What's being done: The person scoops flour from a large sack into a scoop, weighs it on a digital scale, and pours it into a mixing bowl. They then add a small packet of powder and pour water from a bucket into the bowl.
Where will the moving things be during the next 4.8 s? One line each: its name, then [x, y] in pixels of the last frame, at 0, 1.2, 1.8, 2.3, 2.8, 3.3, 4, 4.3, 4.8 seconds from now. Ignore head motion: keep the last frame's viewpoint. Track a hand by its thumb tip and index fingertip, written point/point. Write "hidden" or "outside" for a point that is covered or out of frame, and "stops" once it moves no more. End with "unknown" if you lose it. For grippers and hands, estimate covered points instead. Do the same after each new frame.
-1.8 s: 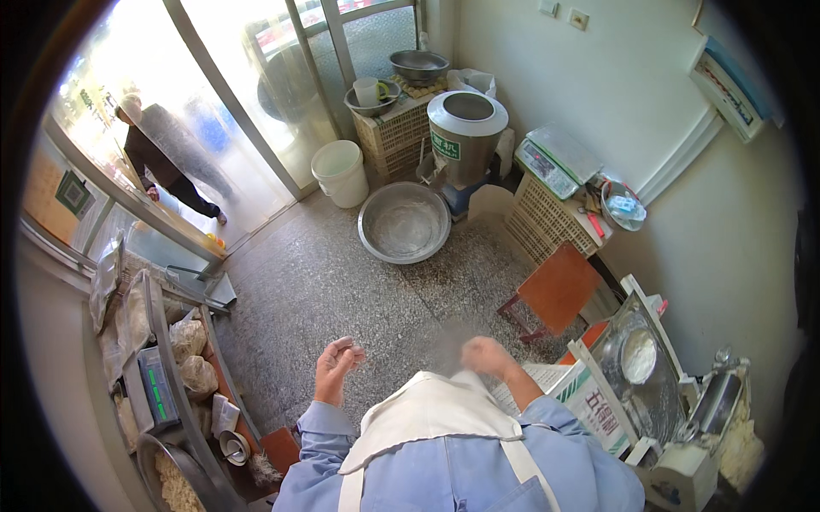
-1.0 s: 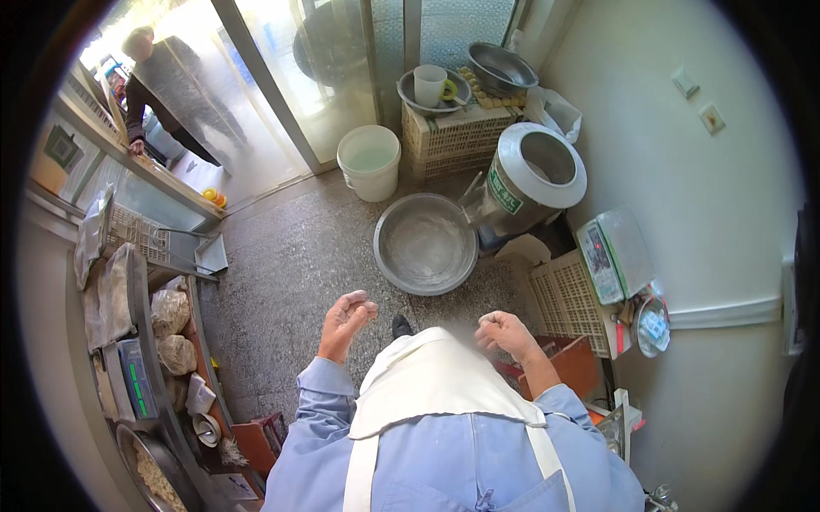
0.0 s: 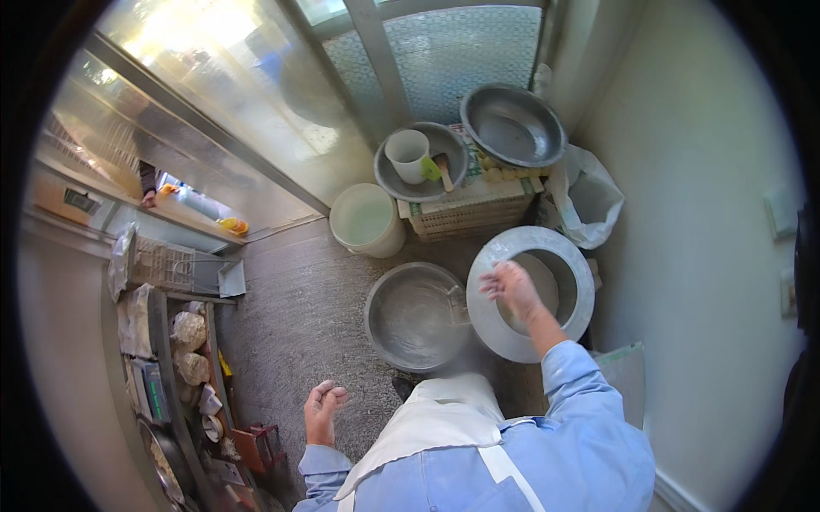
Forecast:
shiny stainless steel basin: [514, 125] [519, 125] [482, 194] [299, 341] [287, 359] [290, 372] [295, 378] [300, 381] [304, 380]
left hand: [331, 393]/[331, 383] [338, 421]/[334, 415] [308, 403]/[309, 389] [309, 395]/[326, 380] [319, 405]/[328, 393] [325, 410]/[328, 399] [330, 420]/[332, 410] stops
right hand: [499, 265]/[493, 268] [535, 167]/[529, 165] [533, 266]/[528, 258] [397, 360]/[394, 354] [377, 358]/[374, 352] [374, 357]/[371, 353] [381, 362]/[380, 363] [385, 365]/[384, 366] [388, 366]/[389, 368]

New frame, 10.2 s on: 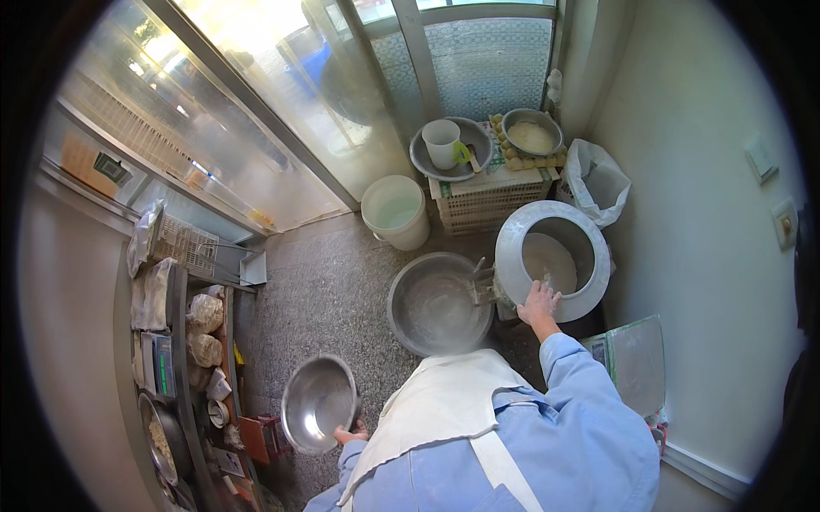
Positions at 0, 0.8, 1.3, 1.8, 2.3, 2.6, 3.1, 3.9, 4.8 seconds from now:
shiny stainless steel basin: [319, 403] [347, 455] [346, 466] [345, 464] [344, 463] [342, 463] [342, 467] [355, 468] [354, 468]
left hand: [340, 423]/[348, 413] [357, 461]/[365, 451] [354, 469]/[363, 458] [351, 469]/[362, 457] [350, 467]/[361, 454] [354, 468]/[363, 456] [357, 469]/[362, 464] [373, 481]/[380, 472] [372, 478]/[378, 469]
right hand: [523, 308]/[538, 285] [534, 306]/[541, 284] [536, 304]/[540, 284] [535, 304]/[541, 283] [526, 304]/[541, 284] [531, 303]/[541, 284] [537, 245]/[557, 227] [531, 294]/[544, 271] [530, 296]/[545, 271]

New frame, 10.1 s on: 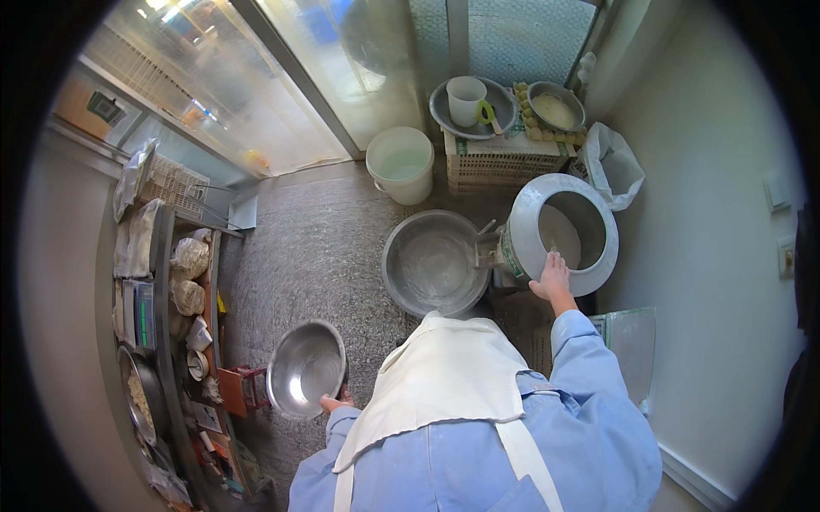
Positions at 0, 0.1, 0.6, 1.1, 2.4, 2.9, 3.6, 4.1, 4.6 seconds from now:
shiny stainless steel basin: [306, 370] [306, 356] [312, 319] [322, 289] [554, 209] [560, 211] [577, 219] [579, 220] [582, 225]
white powder packet with red logo: hidden hidden hidden hidden [623, 456] [623, 456] [625, 454] [634, 465] [650, 465]
left hand: [326, 393]/[333, 388] [322, 384]/[327, 378] [325, 362]/[327, 359] [323, 345]/[327, 342] [496, 231]/[501, 234] [506, 238]/[513, 241] [524, 235]/[530, 242] [529, 231]/[531, 245] [554, 287]/[545, 304]
right hand: [533, 284]/[554, 252] [533, 285]/[554, 253] [534, 290]/[558, 259] [533, 294]/[556, 264] [528, 414]/[533, 415] [594, 464]/[593, 465] [609, 462]/[607, 459] [621, 476]/[621, 473] [640, 477]/[639, 473]

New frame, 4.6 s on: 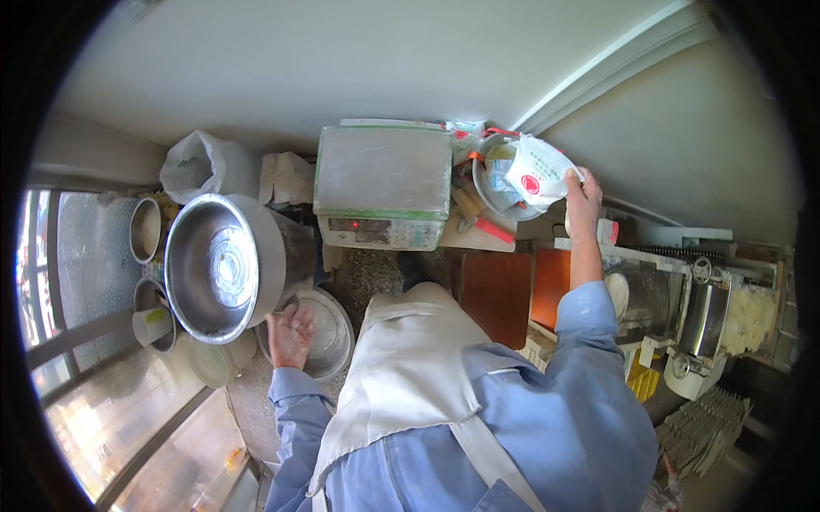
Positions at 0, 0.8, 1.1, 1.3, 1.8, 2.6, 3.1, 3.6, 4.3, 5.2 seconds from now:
shiny stainless steel basin: [213, 269] [213, 269] [213, 269] [213, 269] [213, 269] [215, 274] [183, 410] [231, 465] [240, 473] [241, 474]
white powder packet with red logo: [542, 172] [265, 416] [249, 399] [222, 381] [199, 298] [265, 197] [229, 199] [214, 207] [209, 209] [220, 210]
left hand: [266, 311]/[295, 303] [287, 380]/[279, 379] [258, 399]/[245, 400] [233, 389]/[220, 390] [206, 323]/[196, 316] [236, 312]/[238, 308] [242, 450]/[238, 443] [297, 483]/[294, 477] [305, 485]/[302, 479] [306, 487]/[301, 481]
right hand: [569, 171]/[564, 167] [292, 355]/[288, 356] [296, 368]/[269, 337] [266, 359]/[252, 334] [250, 271]/[235, 268] [306, 200]/[287, 179] [269, 198]/[260, 185] [240, 201]/[238, 180] [231, 201]/[232, 180] [239, 206]/[242, 186]

